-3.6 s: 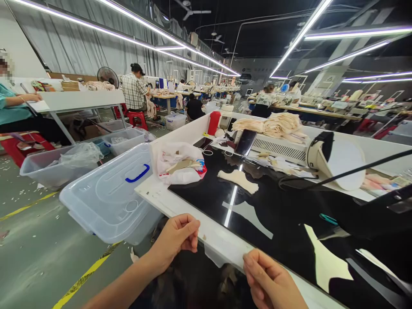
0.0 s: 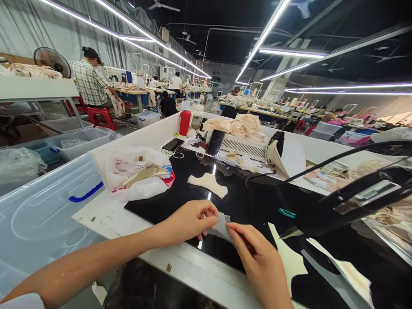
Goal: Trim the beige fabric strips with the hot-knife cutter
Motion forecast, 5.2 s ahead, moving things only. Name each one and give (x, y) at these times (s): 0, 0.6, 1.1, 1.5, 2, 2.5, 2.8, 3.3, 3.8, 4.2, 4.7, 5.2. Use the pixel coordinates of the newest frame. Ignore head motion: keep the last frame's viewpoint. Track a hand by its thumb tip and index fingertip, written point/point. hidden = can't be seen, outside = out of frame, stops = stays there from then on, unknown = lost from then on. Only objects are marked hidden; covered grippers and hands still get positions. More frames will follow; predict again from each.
black hot-knife cutter: (348, 206) (348, 206) (348, 206) (348, 206) (348, 206) (348, 206) (348, 206) (348, 206) (348, 206) (348, 206) (348, 206) (313, 189)
translucent grey fabric piece: (221, 228) (218, 221) (218, 221) (218, 221) (218, 222) (223, 222) (223, 222) (223, 221) (223, 221) (224, 221) (228, 235) (229, 237)
left hand: (221, 220)/(218, 220) (213, 217)/(210, 213) (214, 218)/(210, 217) (214, 218)/(209, 217) (214, 219)/(210, 217) (224, 224)/(221, 225) (225, 228)/(221, 224) (224, 228)/(221, 225) (223, 228)/(221, 226) (223, 229)/(221, 226) (223, 241)/(219, 233) (225, 243)/(220, 235)
right hand: (230, 231)/(225, 228) (225, 223)/(221, 221) (225, 223)/(222, 224) (224, 223)/(221, 225) (225, 223)/(220, 223) (225, 222)/(221, 225) (225, 223)/(221, 226) (226, 222)/(222, 227) (226, 224)/(222, 231) (227, 226)/(221, 229) (313, 228)/(350, 213) (286, 192)/(299, 178)

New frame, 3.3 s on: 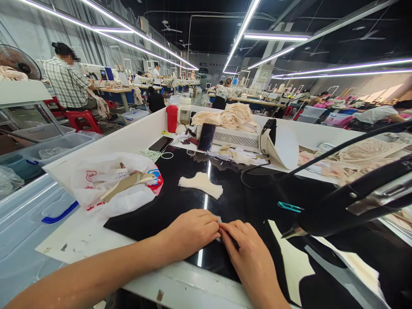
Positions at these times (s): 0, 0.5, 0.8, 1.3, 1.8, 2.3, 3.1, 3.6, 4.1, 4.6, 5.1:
black hot-knife cutter: (353, 205) (353, 205) (353, 205) (358, 201) (321, 190) (279, 184) (273, 181) (269, 181) (265, 180) (338, 218) (371, 228)
translucent grey fabric piece: (220, 227) (220, 226) (220, 226) (226, 242) (228, 244) (228, 245) (228, 246) (228, 246) (227, 247) (229, 248) (241, 258)
left hand: (221, 235)/(218, 230) (220, 235)/(218, 231) (220, 236)/(218, 231) (222, 250)/(217, 241) (224, 252)/(218, 243) (226, 251)/(218, 244) (225, 251)/(217, 246) (224, 252)/(218, 245) (223, 252)/(217, 244) (223, 253)/(220, 246) (240, 264)/(239, 251)
right hand: (223, 228)/(219, 232) (223, 231)/(220, 237) (224, 232)/(219, 235) (320, 228)/(357, 205) (289, 194)/(301, 174) (254, 185)/(273, 177) (248, 181)/(265, 175) (246, 181)/(261, 173) (243, 181)/(258, 174) (298, 214)/(312, 202) (310, 217)/(328, 206)

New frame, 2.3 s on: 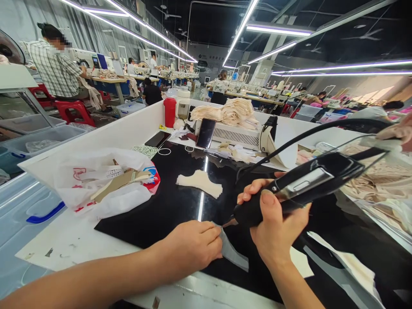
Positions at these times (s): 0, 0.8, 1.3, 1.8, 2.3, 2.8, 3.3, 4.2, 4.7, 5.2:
black hot-knife cutter: (293, 189) (283, 185) (279, 184) (273, 184) (358, 228) (379, 234) (379, 239) (396, 250) (385, 238) (274, 202)
translucent grey fabric piece: (227, 246) (227, 247) (227, 247) (226, 248) (229, 249) (240, 260) (244, 264) (244, 265) (230, 256) (212, 248)
left hand: (225, 253)/(216, 245) (224, 253)/(216, 247) (223, 254)/(217, 246) (222, 254)/(216, 245) (222, 255)/(218, 247) (240, 266)/(239, 253) (243, 268)/(240, 261) (243, 268)/(241, 263) (223, 261)/(230, 248) (186, 250)/(189, 242)
right hand: (260, 187)/(280, 178) (254, 183)/(271, 176) (251, 182)/(267, 174) (248, 182)/(263, 175) (310, 222)/(323, 207) (324, 226)/(341, 212) (328, 230)/(344, 216) (333, 240)/(345, 222) (315, 236)/(340, 215) (232, 203)/(253, 187)

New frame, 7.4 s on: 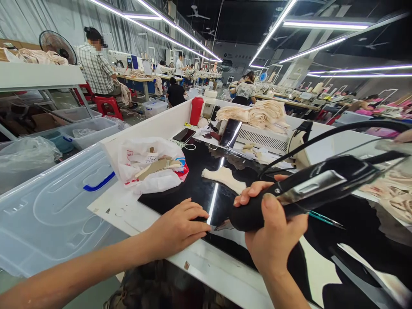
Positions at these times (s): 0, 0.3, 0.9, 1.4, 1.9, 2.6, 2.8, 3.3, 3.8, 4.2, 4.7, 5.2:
black hot-knife cutter: (303, 192) (338, 194) (329, 193) (322, 192) (321, 195) (319, 202) (312, 202) (356, 196) (369, 202) (362, 204) (360, 194) (357, 199)
translucent grey fabric piece: (230, 233) (235, 235) (239, 233) (237, 232) (238, 234) (233, 235) (231, 234) (238, 225) (242, 222) (236, 216) (236, 221) (235, 226)
left hand: (205, 233)/(211, 232) (216, 229)/(223, 227) (225, 246)/(241, 225) (222, 250)/(243, 222) (222, 253)/(246, 224) (219, 252)/(242, 223) (220, 252)/(245, 222) (218, 223)/(216, 222) (219, 206)/(218, 212) (214, 195)/(217, 201) unknown
right hand: (263, 190)/(281, 181) (298, 187)/(322, 181) (288, 186)/(310, 181) (280, 185)/(303, 180) (277, 189)/(297, 183) (273, 197)/(291, 187) (267, 198)/(285, 188) (311, 188)/(337, 185) (319, 192)/(344, 190) (314, 192)/(339, 194) (310, 190)/(330, 195) (315, 188)/(337, 188)

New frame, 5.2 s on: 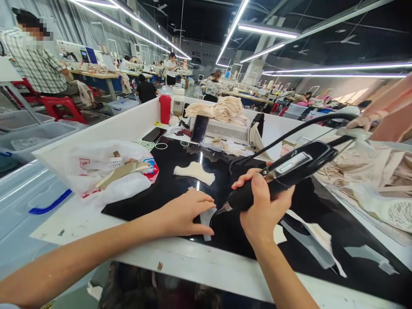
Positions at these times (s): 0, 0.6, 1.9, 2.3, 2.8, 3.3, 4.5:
black hot-knife cutter: (280, 175) (272, 176) (271, 179) (272, 182) (272, 183) (279, 191) (298, 183)
left hand: (212, 237)/(218, 210) (211, 245)/(218, 211) (211, 247)/(219, 212) (212, 247)/(220, 212) (212, 247)/(220, 212) (212, 245)/(221, 212) (208, 222)/(212, 224)
right hand: (254, 172)/(270, 169) (244, 174)/(262, 168) (244, 177)/(262, 172) (244, 180)/(261, 173) (244, 183)/(260, 175) (246, 192)/(262, 182) (266, 179)/(287, 175)

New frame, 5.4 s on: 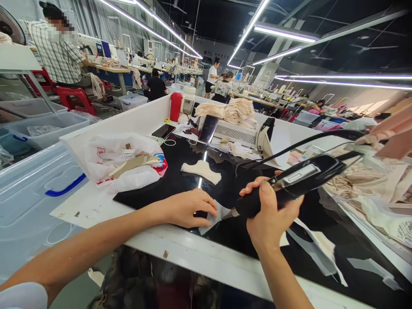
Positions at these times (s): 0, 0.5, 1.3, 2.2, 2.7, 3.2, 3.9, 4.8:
black hot-knife cutter: (288, 185) (284, 189) (280, 196) (300, 190) (307, 191) (314, 192) (306, 182) (356, 187)
translucent grey fabric piece: (218, 214) (217, 213) (215, 214) (222, 217) (223, 216) (223, 217) (213, 211) (207, 201)
left hand: (211, 227)/(217, 223) (207, 238)/(218, 226) (206, 239)/(216, 226) (212, 239)/(223, 226) (211, 238)/(223, 227) (211, 238)/(224, 227) (209, 214)/(215, 206) (207, 201)/(209, 198)
right hand: (261, 181)/(279, 177) (254, 185)/(274, 179) (248, 193)/(264, 184) (272, 184)/(291, 181) (280, 183)/(301, 182) (288, 183)/(309, 183) (289, 183)/(297, 178) (219, 196)/(218, 205)

